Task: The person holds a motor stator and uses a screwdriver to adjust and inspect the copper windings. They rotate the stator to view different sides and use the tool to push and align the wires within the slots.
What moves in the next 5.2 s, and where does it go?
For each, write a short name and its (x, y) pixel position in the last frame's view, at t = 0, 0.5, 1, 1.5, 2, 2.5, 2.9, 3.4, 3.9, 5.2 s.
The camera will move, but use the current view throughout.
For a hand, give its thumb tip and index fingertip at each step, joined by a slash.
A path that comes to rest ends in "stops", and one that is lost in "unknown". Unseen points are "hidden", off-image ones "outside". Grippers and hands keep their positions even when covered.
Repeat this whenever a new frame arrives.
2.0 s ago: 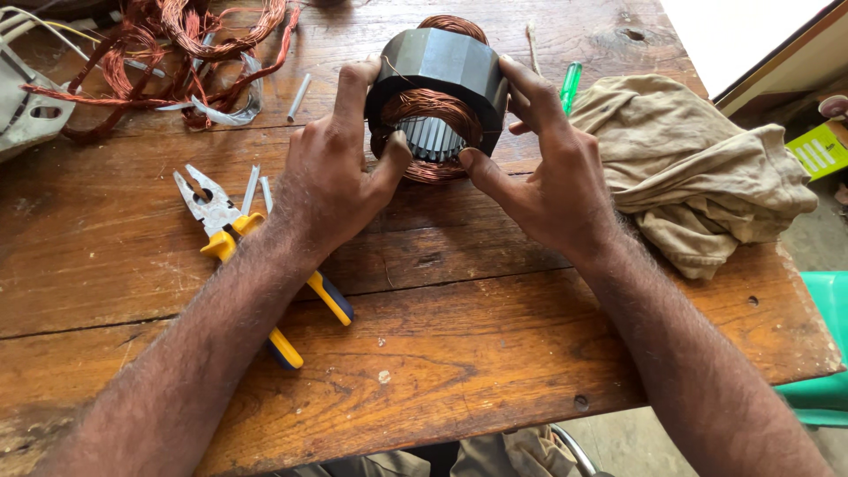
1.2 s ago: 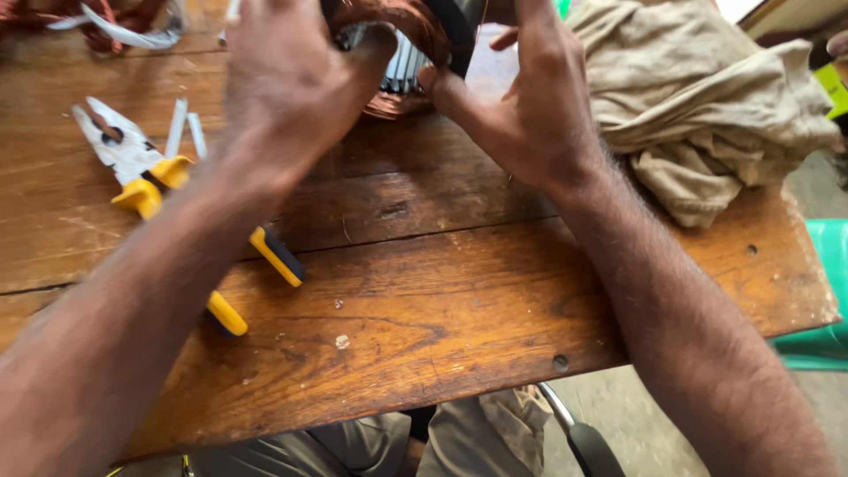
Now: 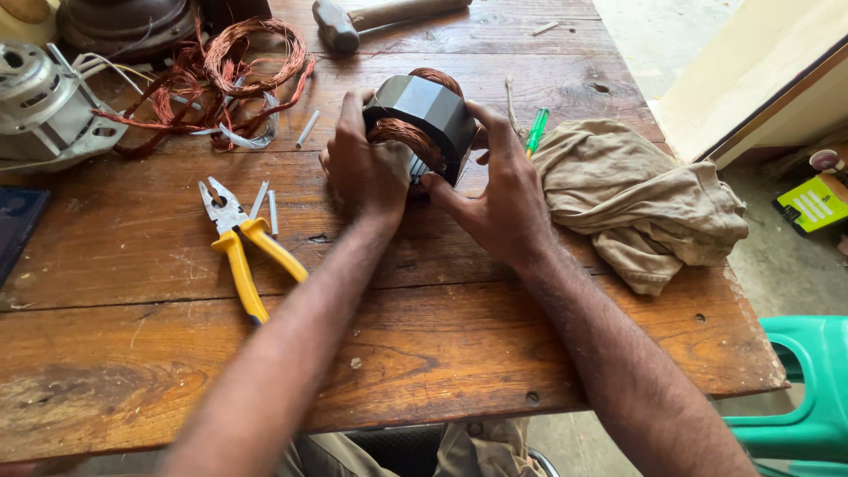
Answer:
left hand: (396, 122)/(377, 82) (420, 153)/(408, 96) (400, 148)/(408, 116) (394, 148)/(403, 114) (398, 146)/(415, 125) (401, 161)/(398, 111) (411, 150)/(395, 86) (403, 150)/(398, 119) (401, 147)/(402, 105) (384, 133)/(353, 91)
right hand: (430, 178)/(472, 101) (443, 168)/(470, 88) (436, 158)/(443, 126) (430, 163)/(433, 124) (438, 152)/(433, 125) (426, 159)/(446, 115) (433, 151)/(455, 92) (430, 149)/(449, 92) (429, 146)/(451, 96) (480, 127)/(480, 128)

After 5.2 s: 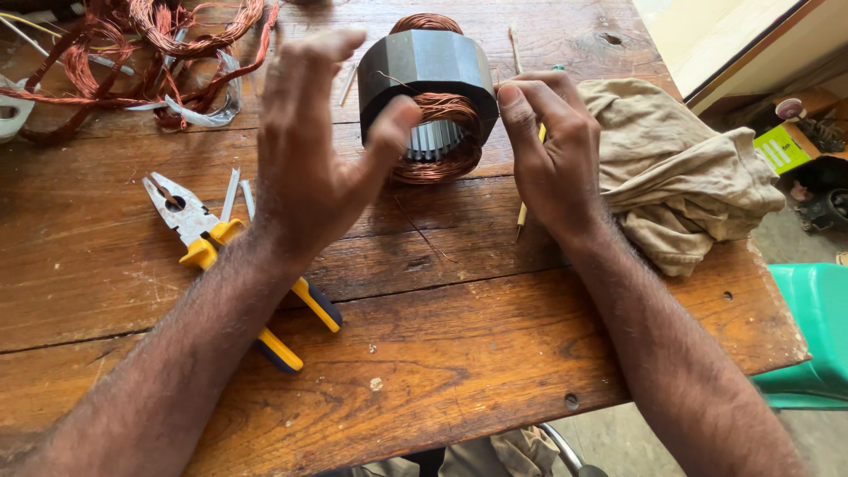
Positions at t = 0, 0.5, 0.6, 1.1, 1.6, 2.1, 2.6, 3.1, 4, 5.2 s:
left hand: (401, 107)/(354, 50) (358, 79)/(354, 92) (357, 80)/(352, 91) (432, 149)/(377, 46) (377, 92)/(339, 34) (435, 175)/(417, 67) (443, 161)/(427, 70) (438, 166)/(424, 69) (439, 166)/(425, 76) (443, 169)/(426, 77)
right hand: (508, 94)/(501, 93) (509, 91)/(492, 93) (507, 92)/(493, 93) (504, 89)/(484, 70) (495, 115)/(486, 105) (484, 136)/(462, 107) (497, 123)/(505, 69) (494, 116)/(480, 71) (481, 126)/(496, 125) (466, 116)/(471, 118)

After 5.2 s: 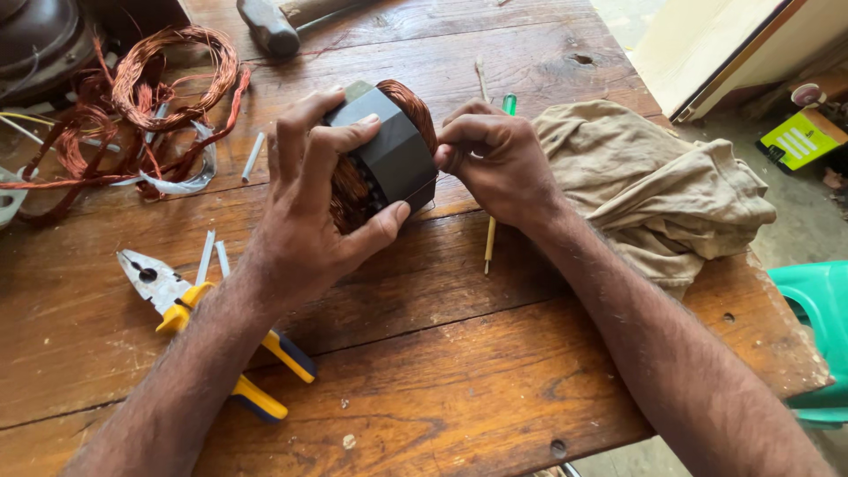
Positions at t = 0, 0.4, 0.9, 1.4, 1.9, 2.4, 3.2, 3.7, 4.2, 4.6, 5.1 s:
left hand: (404, 215)/(370, 130) (404, 215)/(369, 128) (403, 215)/(368, 130) (402, 213)/(368, 129) (408, 213)/(368, 124) (411, 231)/(359, 116) (277, 139)/(296, 123) (322, 189)/(299, 117) (358, 228)/(314, 109) (324, 232)/(288, 133) (279, 243)/(294, 226)
right hand: (429, 156)/(435, 158) (436, 143)/(438, 154) (449, 135)/(454, 148) (436, 143)/(442, 149) (409, 144)/(399, 147) (384, 125)/(370, 100) (506, 131)/(512, 117) (503, 131)/(508, 113) (508, 129)/(513, 107) (506, 137)/(511, 111) (500, 149)/(504, 120)

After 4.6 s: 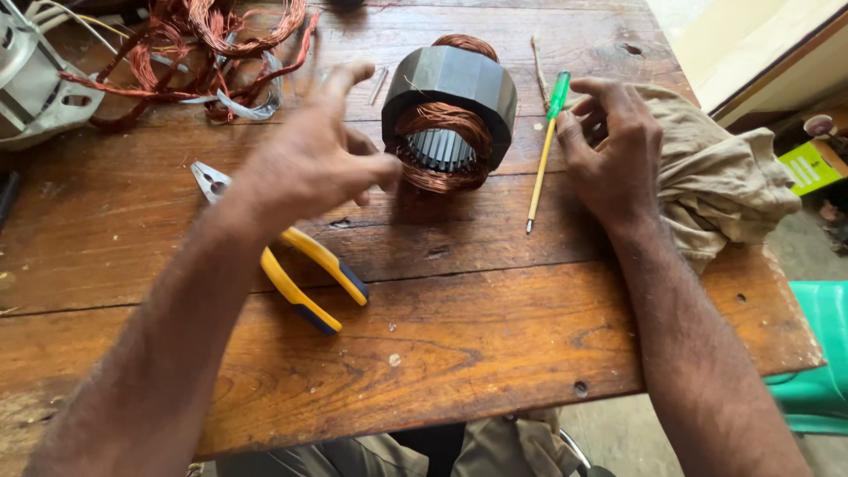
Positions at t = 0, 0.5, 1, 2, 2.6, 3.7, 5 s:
beige cloth rag: (709, 175) (709, 175) (709, 175) (709, 175) (709, 175) (709, 175) outside
left hand: (392, 167)/(367, 71) (347, 172)/(359, 161) (305, 111)/(308, 110) (423, 142)/(423, 66) (413, 137)/(408, 63) (428, 189)/(412, 56) (483, 219)/(491, 181)
right hand: (560, 106)/(570, 82) (553, 118)/(562, 90) (554, 121)/(564, 87) (545, 121)/(549, 81) (474, 179)/(523, 83) (583, 105)/(659, 30) outside

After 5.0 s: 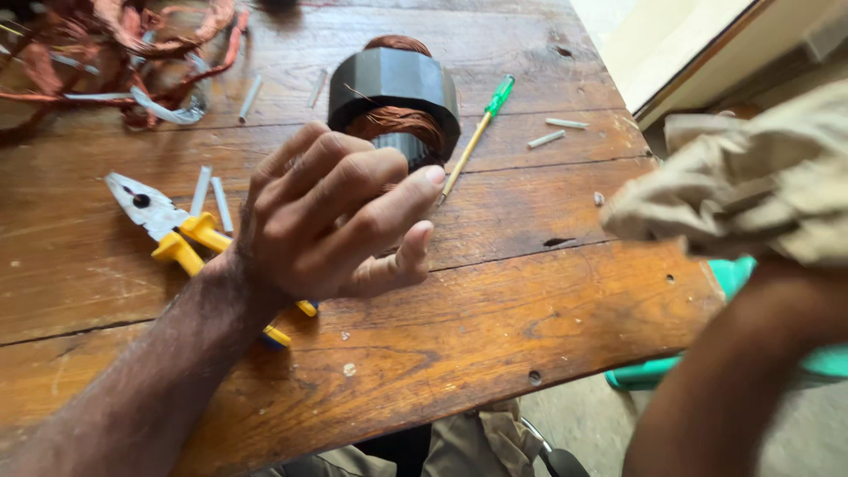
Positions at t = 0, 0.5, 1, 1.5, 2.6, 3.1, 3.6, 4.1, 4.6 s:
beige cloth rag: (749, 179) (786, 288) (669, 285) (587, 422) (601, 452) (721, 267) (656, 252) stops
left hand: (426, 216)/(430, 178) (447, 233)/(461, 214) (442, 227)/(457, 213) (573, 403)/(593, 384) outside/(563, 436) (385, 249)/(377, 205) (410, 192)/(385, 178) (391, 206)/(376, 186) (390, 201)/(375, 183)
right hand: (804, 163)/(785, 174) (806, 253)/(807, 232) (622, 249)/(636, 235) (611, 442)/(593, 416) (552, 476)/(533, 435) (694, 312)/(739, 269) (497, 198)/(504, 175) (450, 178)/(452, 154) (450, 182)/(446, 156)

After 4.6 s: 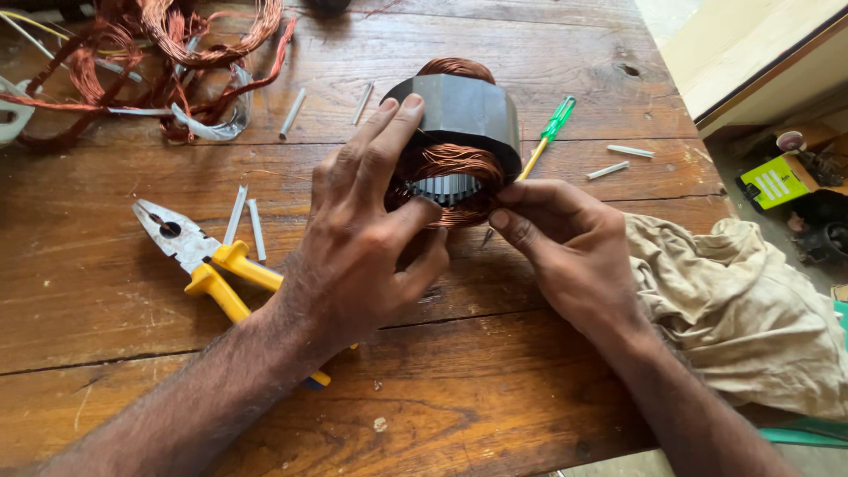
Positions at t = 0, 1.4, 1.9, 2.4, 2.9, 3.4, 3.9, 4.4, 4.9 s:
left hand: (434, 240)/(419, 220) (482, 201)/(457, 199) (484, 211)/(456, 180) (469, 206)/(441, 196) (415, 167)/(408, 142) (409, 150)/(395, 135) (369, 116)/(365, 108) (383, 212)/(373, 129) (415, 215)/(382, 86)
right hand: (502, 222)/(500, 192) (496, 227)/(500, 195) (499, 226)/(501, 196) (501, 223)/(508, 199) (464, 210)/(555, 132) (497, 212)/(521, 150) (519, 194)/(568, 152) (591, 182)/(623, 159) (582, 181)/(612, 157)

